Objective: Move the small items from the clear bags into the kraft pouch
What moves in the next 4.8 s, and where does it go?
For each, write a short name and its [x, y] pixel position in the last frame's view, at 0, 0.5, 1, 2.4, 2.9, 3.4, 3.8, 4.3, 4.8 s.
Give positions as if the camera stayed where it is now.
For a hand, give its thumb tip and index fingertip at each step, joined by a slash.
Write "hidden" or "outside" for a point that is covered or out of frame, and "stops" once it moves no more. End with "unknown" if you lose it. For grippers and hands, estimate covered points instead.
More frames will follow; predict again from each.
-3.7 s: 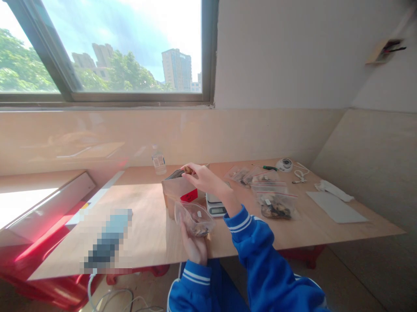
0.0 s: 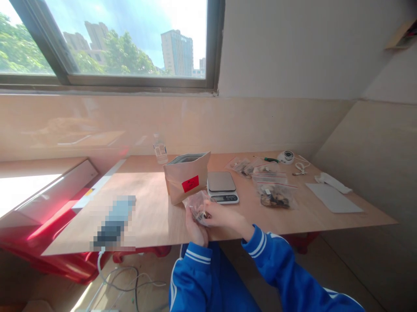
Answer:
clear zip bag: [197, 207] [196, 206] [198, 207] [193, 206] [198, 209] [204, 212] [216, 193] stops
bunch of dried herb slices: [207, 214] [203, 208] [202, 149] hidden hidden hidden hidden hidden hidden
bunch of dried herb slices: hidden hidden hidden [203, 213] [207, 218] [210, 218] [217, 200] [218, 201] [220, 196]
right hand: [201, 220]/[198, 222] [204, 205]/[198, 210] [202, 147]/[197, 146] [203, 217]/[202, 221] [212, 223]/[207, 225] [212, 226]/[207, 223] [211, 210]/[206, 202] [213, 210]/[210, 206] [217, 203]/[214, 200]

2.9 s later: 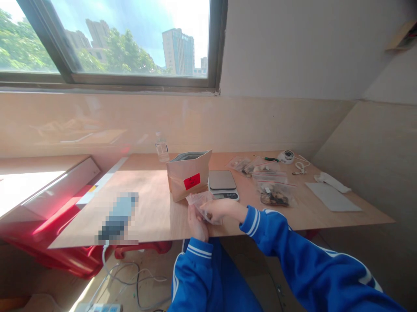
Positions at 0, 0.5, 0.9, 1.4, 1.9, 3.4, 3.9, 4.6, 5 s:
clear zip bag: [200, 206] [205, 209] [217, 191] [218, 191] [216, 191] [213, 193] [224, 199] [223, 209] [220, 212]
bunch of dried herb slices: [208, 215] [211, 215] [218, 197] [219, 198] [222, 194] hidden hidden hidden hidden
right hand: [213, 220]/[208, 221] [213, 222]/[208, 219] [212, 206]/[207, 199] [214, 207]/[211, 203] [218, 200]/[216, 197] [212, 156]/[209, 150] [229, 193]/[225, 194] [223, 203]/[219, 202] [221, 209]/[222, 201]

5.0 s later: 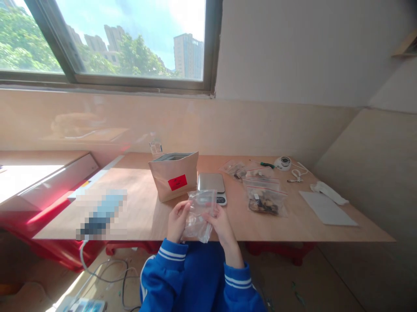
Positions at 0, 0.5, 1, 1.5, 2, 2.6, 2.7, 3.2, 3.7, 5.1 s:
clear zip bag: [199, 216] [171, 214] [172, 210] [171, 208] [167, 210] stops
clear zip bag: [265, 202] [266, 201] [263, 203] [263, 203] [224, 218] [199, 208] [199, 211] [192, 212] [191, 210] [199, 204]
left hand: [191, 203]/[191, 203] [164, 207]/[160, 203] [178, 225]/[177, 212] [175, 214]/[175, 206] [214, 215]/[215, 215] [206, 211]/[203, 216] [203, 208]/[203, 214] [201, 210]/[200, 219] [200, 208]/[200, 217] [186, 205]/[196, 198]
right hand: [201, 212]/[206, 204] [249, 206]/[253, 201] [250, 209]/[257, 206] [260, 209]/[260, 212] [228, 205]/[231, 202] [211, 207]/[209, 207] [203, 208]/[202, 209] [200, 213]/[199, 215] [200, 213]/[198, 210] [216, 203]/[219, 199]

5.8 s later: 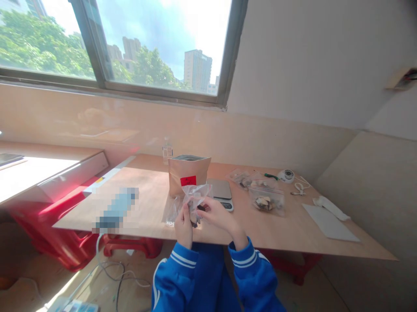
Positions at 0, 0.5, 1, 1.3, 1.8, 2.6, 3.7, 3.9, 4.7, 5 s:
clear zip bag: [196, 204] [191, 206] [192, 204] [189, 205] [189, 207] [190, 206] [191, 212] [190, 212] [193, 213] [193, 215]
dark dried herb slices: [201, 208] [200, 204] [210, 188] [211, 163] [186, 158] hidden hidden hidden hidden hidden
right hand: [196, 211]/[190, 202] [197, 204]/[192, 201] [206, 190]/[203, 184] [209, 162]/[207, 154] [192, 160]/[181, 158] [199, 199]/[191, 202] [192, 212]/[190, 211] [193, 213]/[193, 212] [191, 216]/[192, 208] [193, 217]/[193, 216]

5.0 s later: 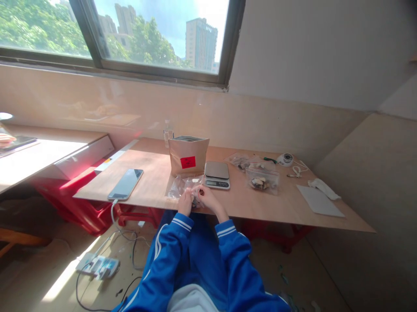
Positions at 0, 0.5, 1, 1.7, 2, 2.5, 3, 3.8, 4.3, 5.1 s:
clear zip bag: [192, 192] [188, 189] [187, 188] [187, 180] [193, 179] [191, 182] [189, 181] [188, 179] [188, 178] [184, 182]
pale-edged dried herb slice: [201, 192] [202, 164] [188, 140] hidden hidden hidden hidden hidden hidden hidden
small dried herb piece: hidden hidden hidden hidden hidden hidden [193, 187] [180, 133] hidden hidden
left hand: [188, 187]/[194, 193] [182, 187]/[191, 187] [182, 187]/[189, 185] [188, 192]/[185, 177] [189, 188]/[185, 178] [190, 188]/[188, 183] [190, 188]/[186, 189] [189, 188]/[184, 188] [189, 186]/[185, 185] [184, 186]/[180, 189]
right hand: [192, 193]/[192, 192] [202, 165]/[200, 162] [188, 139]/[184, 141] [197, 175]/[195, 175] [189, 184]/[187, 185] [191, 186]/[192, 187] [192, 184]/[194, 188] [182, 132]/[177, 132] [197, 146]/[189, 144] [192, 178]/[191, 178]

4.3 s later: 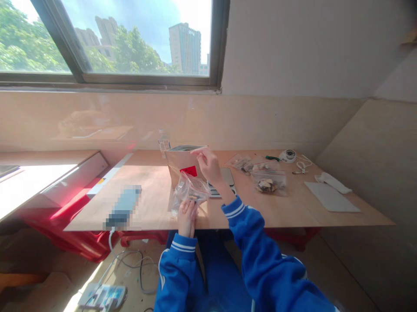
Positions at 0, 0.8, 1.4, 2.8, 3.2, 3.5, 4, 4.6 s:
clear zip bag: [191, 191] [188, 196] [188, 197] [192, 204] [189, 202] [183, 204] [184, 198] [184, 203]
clear zip bag: [268, 183] [268, 183] [268, 183] [268, 183] [268, 183] [268, 183] [265, 180] [207, 188]
dark dried herb slices: hidden [196, 191] [187, 146] hidden hidden hidden hidden hidden
left hand: [194, 200]/[189, 199] [188, 202]/[184, 205] [185, 203]/[180, 206] [182, 193]/[185, 199] [181, 188]/[177, 186] [178, 198]/[179, 191] [195, 201]/[193, 192] [214, 190]/[217, 198]
right hand: [197, 157]/[188, 156] [196, 192]/[195, 192] [185, 148]/[181, 144] [201, 188]/[198, 194] [203, 186]/[199, 188] [226, 179]/[221, 178] [269, 178]/[268, 176] [214, 190]/[211, 193]

